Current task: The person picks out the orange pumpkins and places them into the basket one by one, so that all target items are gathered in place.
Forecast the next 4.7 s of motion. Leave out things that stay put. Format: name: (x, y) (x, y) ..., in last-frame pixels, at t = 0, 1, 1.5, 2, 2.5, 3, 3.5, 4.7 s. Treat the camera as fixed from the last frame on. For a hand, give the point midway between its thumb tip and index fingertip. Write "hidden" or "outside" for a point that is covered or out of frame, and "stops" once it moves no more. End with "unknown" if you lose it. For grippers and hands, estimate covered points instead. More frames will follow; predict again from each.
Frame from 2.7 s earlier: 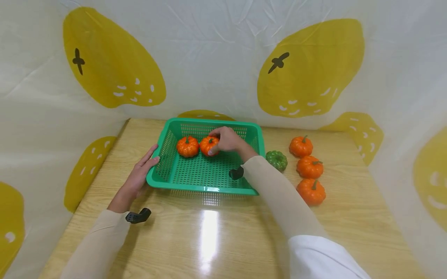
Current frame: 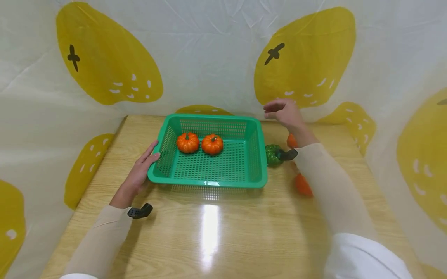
small orange pumpkin: (293, 141) (293, 141) (293, 141) (298, 140) (298, 138) (296, 133) (291, 132) (277, 131)
right hand: (269, 111) (309, 125) (312, 136) (306, 138) (307, 134) (305, 131) (298, 129) (285, 129)

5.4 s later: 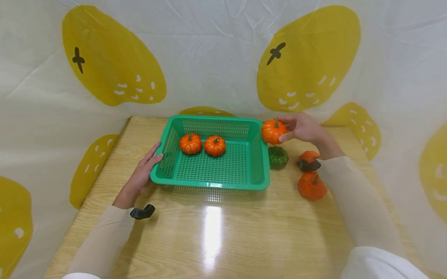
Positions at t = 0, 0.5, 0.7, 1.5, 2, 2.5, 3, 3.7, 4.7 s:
small orange pumpkin: (274, 132) (265, 131) (261, 132) (251, 131) (247, 133) (245, 137) (242, 140) (240, 142) (240, 146)
right hand: (282, 129) (272, 129) (269, 128) (259, 129) (255, 131) (252, 135) (248, 138) (246, 140) (245, 143)

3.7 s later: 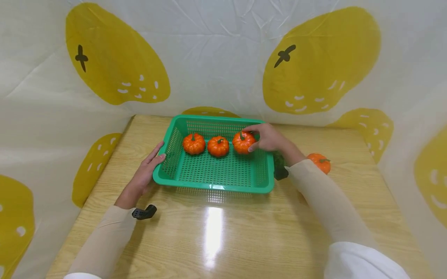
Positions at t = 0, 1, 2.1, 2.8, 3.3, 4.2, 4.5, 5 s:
small orange pumpkin: (318, 164) (318, 164) (318, 164) (313, 163) (313, 162) (307, 155) (303, 153) (294, 152)
right hand: (250, 141) (248, 144) (304, 134) (321, 160) (320, 159) (315, 152) (311, 150) (300, 150)

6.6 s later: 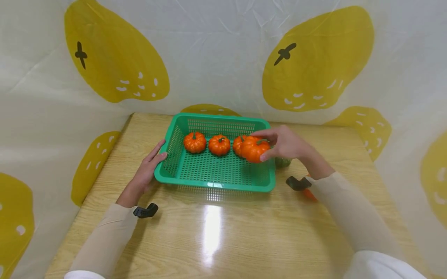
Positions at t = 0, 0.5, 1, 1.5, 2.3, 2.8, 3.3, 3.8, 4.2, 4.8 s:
small orange pumpkin: (256, 150) (244, 150) (236, 151) (226, 153) (214, 158) (207, 160) (203, 161) (200, 163) (199, 164) (198, 167)
right hand: (260, 149) (249, 150) (239, 151) (229, 153) (216, 159) (209, 161) (205, 161) (202, 163) (200, 164) (199, 167)

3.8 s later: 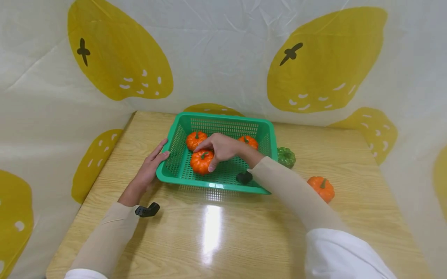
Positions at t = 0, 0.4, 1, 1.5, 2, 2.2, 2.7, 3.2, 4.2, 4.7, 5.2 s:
right hand: (205, 163) (202, 164) (201, 166) (203, 165) (203, 165) (203, 164) (204, 164) (208, 158) (252, 149) (280, 152) (302, 160)

